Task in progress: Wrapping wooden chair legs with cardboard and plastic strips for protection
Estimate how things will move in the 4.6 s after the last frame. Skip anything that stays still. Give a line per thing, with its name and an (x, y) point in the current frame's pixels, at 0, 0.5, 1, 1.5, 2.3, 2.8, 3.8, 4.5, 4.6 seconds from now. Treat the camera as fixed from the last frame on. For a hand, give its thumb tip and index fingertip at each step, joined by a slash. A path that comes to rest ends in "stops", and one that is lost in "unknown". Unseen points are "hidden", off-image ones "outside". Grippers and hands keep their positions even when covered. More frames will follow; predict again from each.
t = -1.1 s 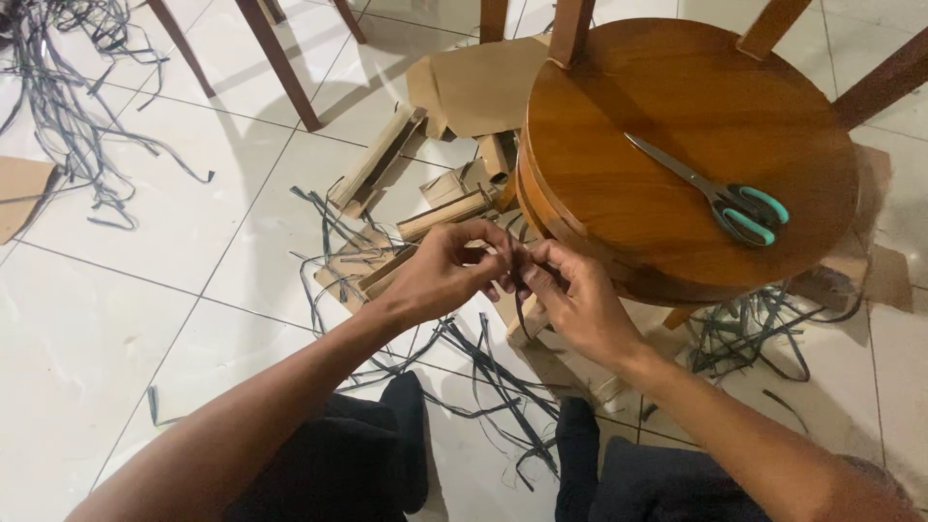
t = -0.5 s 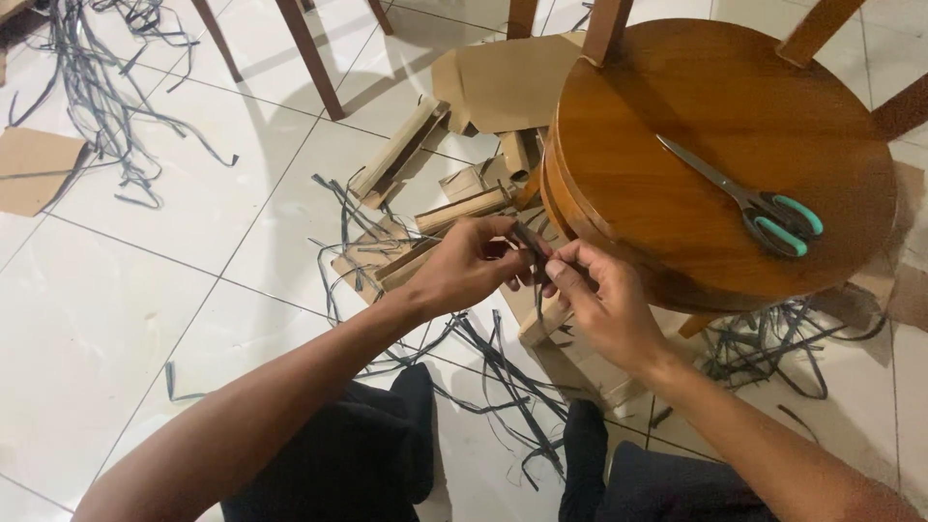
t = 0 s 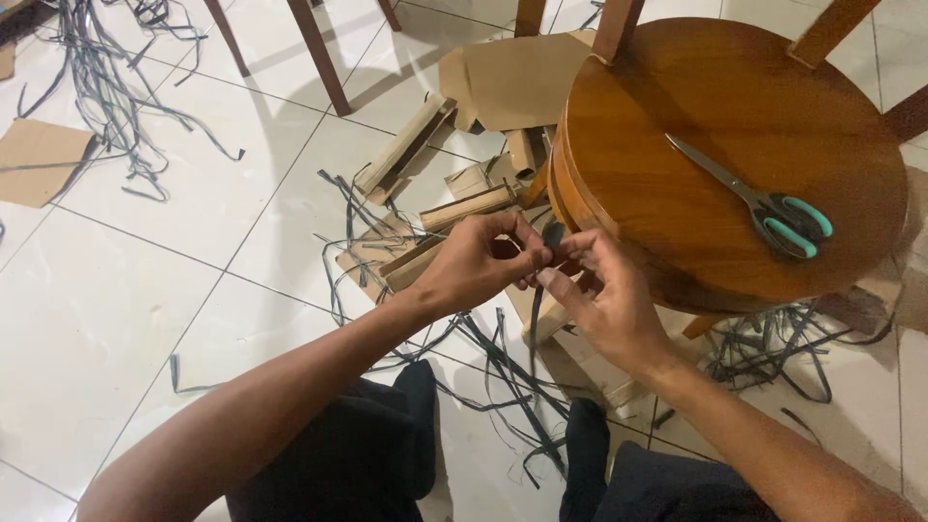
black plastic strip: (542, 273) (549, 276) (539, 274) (543, 273) (549, 266) (546, 262) (552, 243) (560, 190) (556, 206)
left hand: (538, 253)/(538, 256) (534, 256)/(537, 255) (531, 265)/(531, 261) (533, 265)/(535, 266) (531, 256)/(532, 252) (532, 246)/(534, 237) (548, 250)/(543, 250) (307, 148)/(303, 146) (307, 147)/(301, 144)
right hand: (542, 272)/(553, 260) (562, 258)/(559, 263) (557, 254)/(553, 262) (555, 252)/(554, 260) (566, 242)/(569, 254) (565, 249)/(564, 244) (564, 248)/(566, 266) (854, 179)/(861, 180) (885, 176)/(870, 177)

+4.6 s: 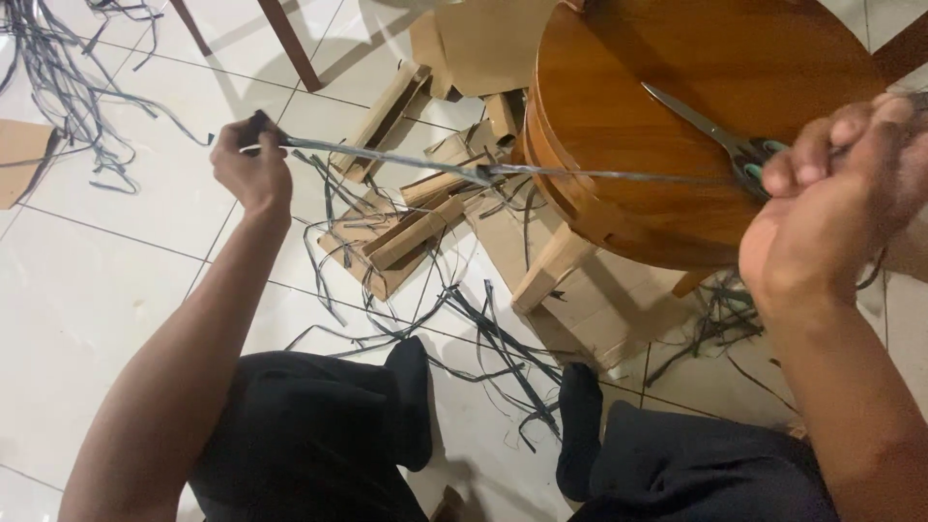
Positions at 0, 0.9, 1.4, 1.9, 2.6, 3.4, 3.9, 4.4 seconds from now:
black plastic strip: (536, 171) (531, 236) (535, 232) (537, 174) (492, 220) (604, 267) (603, 254) (583, 254)
left hand: (274, 128)/(267, 125) (525, 210)/(524, 199) (522, 207)/(528, 200) (454, 160)/(454, 150) (422, 195)/(422, 190) (599, 255)/(582, 216) (601, 267)/(588, 214) (571, 215)/(574, 217)
right hand: (891, 110)/(873, 113) (531, 213)/(543, 210) (537, 203)/(545, 207) (614, 154)/(615, 171) (545, 257)/(550, 252) (622, 258)/(617, 252) (571, 246)/(583, 238) (572, 246)/(586, 233)

